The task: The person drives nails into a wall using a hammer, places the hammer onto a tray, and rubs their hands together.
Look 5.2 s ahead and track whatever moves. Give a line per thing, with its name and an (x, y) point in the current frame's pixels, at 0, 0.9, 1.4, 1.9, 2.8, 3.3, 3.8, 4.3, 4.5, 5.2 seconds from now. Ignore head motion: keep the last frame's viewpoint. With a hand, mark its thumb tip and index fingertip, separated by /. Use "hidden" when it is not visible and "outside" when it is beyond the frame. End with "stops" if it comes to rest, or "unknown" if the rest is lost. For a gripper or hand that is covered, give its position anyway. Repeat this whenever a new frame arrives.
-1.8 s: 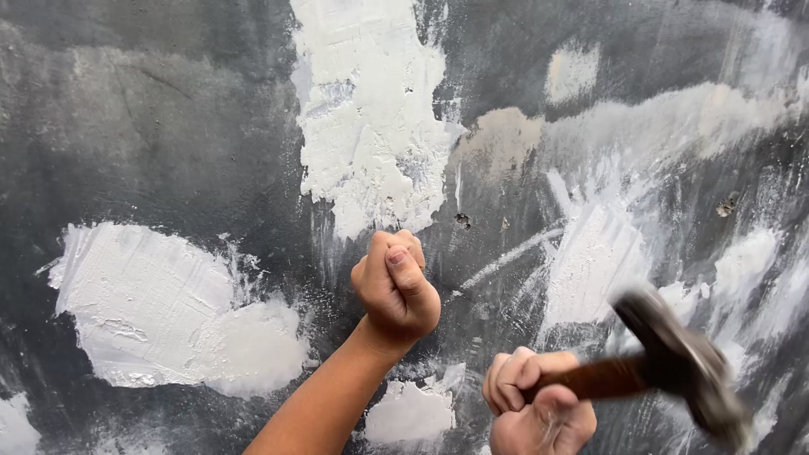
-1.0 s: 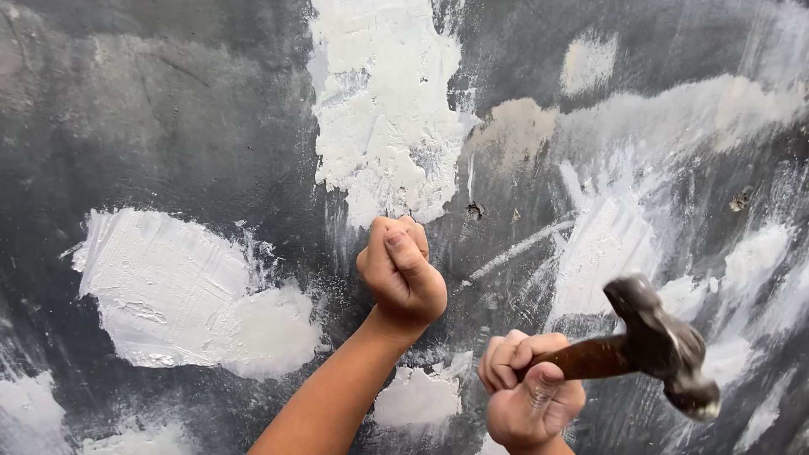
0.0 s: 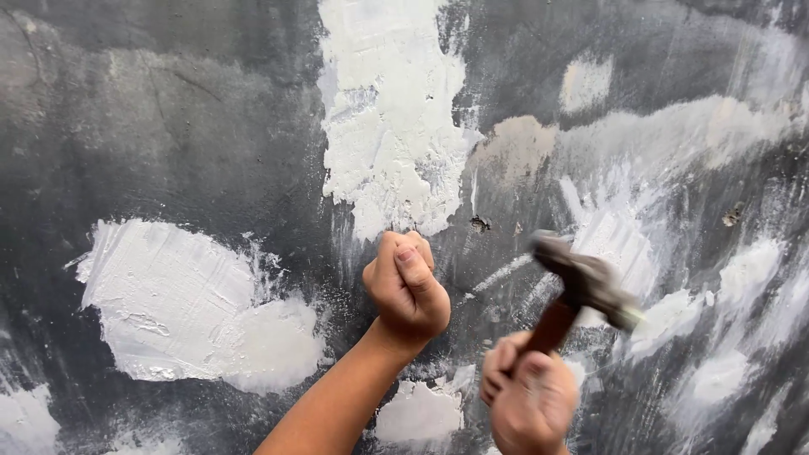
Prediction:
ball-peen hammer with wooden handle: (561, 312) (656, 391) (510, 279) (679, 420) (580, 300) (706, 421) (510, 269) (702, 393) (492, 283) (507, 277)
left hand: (408, 244)/(418, 262) (406, 244)/(417, 262) (408, 244)/(418, 261) (407, 251)/(415, 272) (411, 256)/(419, 276) (415, 251)/(423, 268) (411, 252)/(418, 269) stops
right hand: (539, 351)/(509, 357) (587, 395)/(534, 376) (497, 323)/(482, 342) (588, 391)/(534, 373) (553, 339)/(524, 362) (618, 391)/(565, 366) (515, 311)/(496, 342) (599, 380)/(549, 386) (489, 322)/(484, 347) (516, 334)/(495, 355)

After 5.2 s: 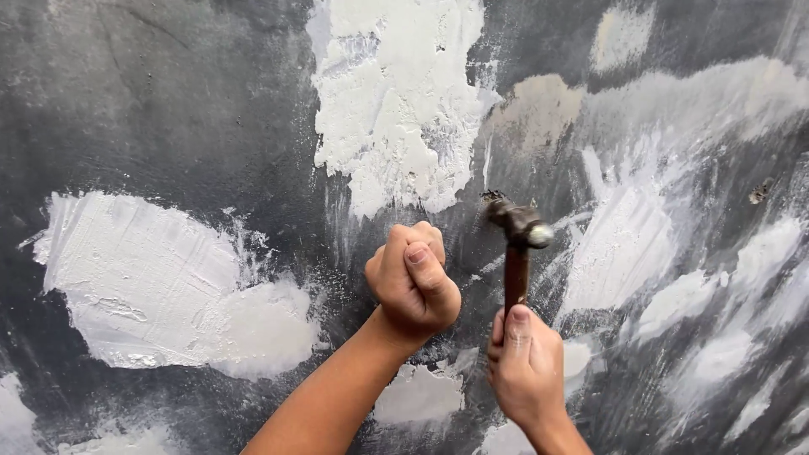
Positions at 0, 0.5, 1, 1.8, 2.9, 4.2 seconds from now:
ball-peen hammer with wooden handle: (516, 262) (571, 312) (622, 322) (530, 271) (534, 280) (501, 259)
left hand: (419, 241)/(429, 257) (453, 210)/(457, 229) (408, 215)/(423, 233) (421, 213)/(435, 235) (404, 203)/(423, 228) (407, 207)/(423, 231)
right hand: (524, 322)/(501, 342) (554, 353)/(512, 365) (581, 355)/(520, 352) (548, 315)/(498, 341) (559, 330)/(505, 359) (511, 309)/(489, 342)

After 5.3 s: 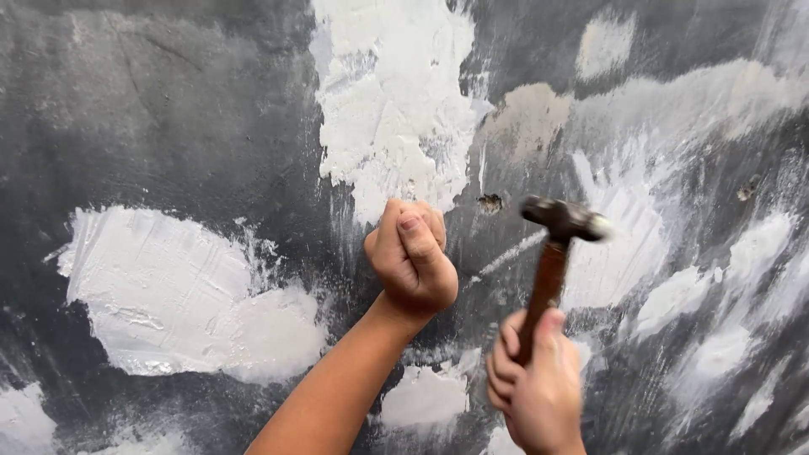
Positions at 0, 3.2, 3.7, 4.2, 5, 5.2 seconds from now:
ball-peen hammer with wooden handle: (552, 259) hidden hidden outside outside outside

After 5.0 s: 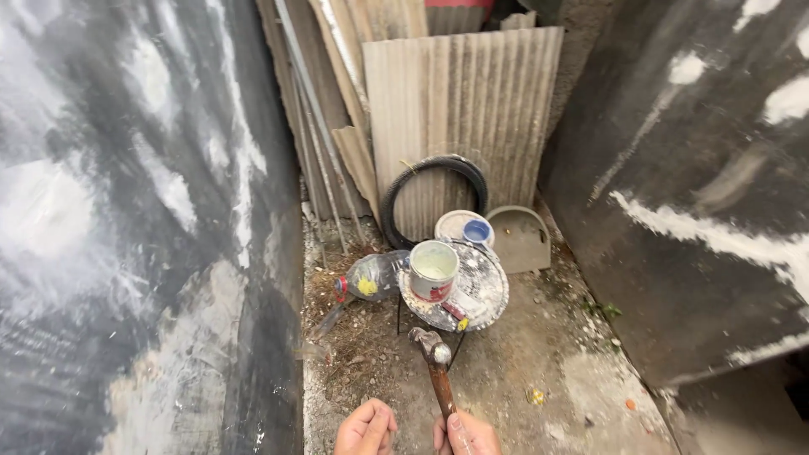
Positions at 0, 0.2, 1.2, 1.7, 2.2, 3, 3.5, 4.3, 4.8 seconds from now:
ball-peen hammer with wooden handle: (439, 377) (445, 377) (555, 409) (657, 421) (712, 431) (737, 388) (718, 327) outside outside
left hand: (385, 409)/(389, 424) (384, 404)/(386, 418) (484, 393)/(477, 407) (572, 392)/(566, 408) (610, 387)/(604, 404) (622, 336)/(614, 348) (623, 283)/(615, 294) (717, 266)/(710, 278) (706, 270)/(701, 279)
right hand: (454, 414)/(442, 443) (455, 417)/(440, 446) (555, 451)/outside outside outside (718, 414)/(692, 405) (696, 346)/(677, 336) outside/(789, 308) outside

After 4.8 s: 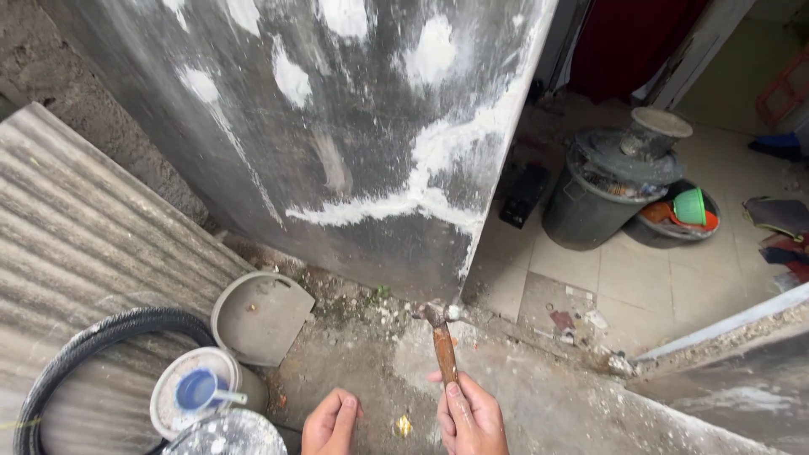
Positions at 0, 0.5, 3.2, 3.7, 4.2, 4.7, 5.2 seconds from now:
ball-peen hammer with wooden handle: (442, 344) (429, 282) hidden hidden (483, 100) (473, 18) outside
left hand: (350, 402)/(354, 417) (349, 315)/(351, 326) unknown
right hand: (452, 390)/(433, 383) (430, 315)/(420, 308) unknown

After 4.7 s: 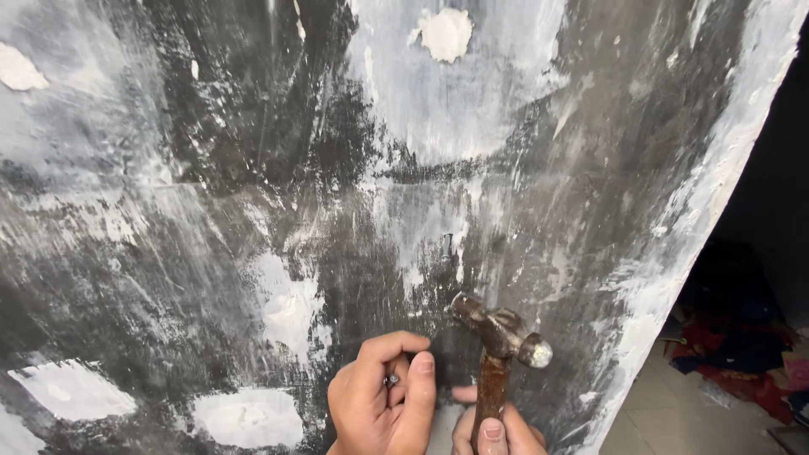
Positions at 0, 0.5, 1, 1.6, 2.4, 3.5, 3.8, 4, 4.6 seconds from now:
ball-peen hammer with wooden handle: (493, 374) (500, 333) (495, 319) (519, 319) (499, 337) (498, 330) (541, 364) (583, 441) (488, 329)
small steel nail: (449, 243) hidden hidden (445, 251) (412, 273) (381, 322) hidden hidden hidden
steel nail with round head: (391, 379) hidden hidden hidden (350, 327) hidden hidden hidden hidden
left hand: (423, 355)/(418, 343) (460, 269)/(439, 237) (443, 252)/(440, 236) (446, 273)/(429, 249) (391, 281)/(373, 269) (329, 314)/(330, 301) (338, 310)/(347, 311) (346, 311)/(356, 313) (357, 322)/(360, 324)
right hand: (492, 414)/(468, 393) (493, 382)/(462, 358) (489, 367)/(460, 347) (514, 368)/(469, 357) (490, 387)/(464, 372) (477, 383)/(466, 388) (495, 403)/(473, 398) (506, 446)/(491, 438) (476, 386)/(466, 382)

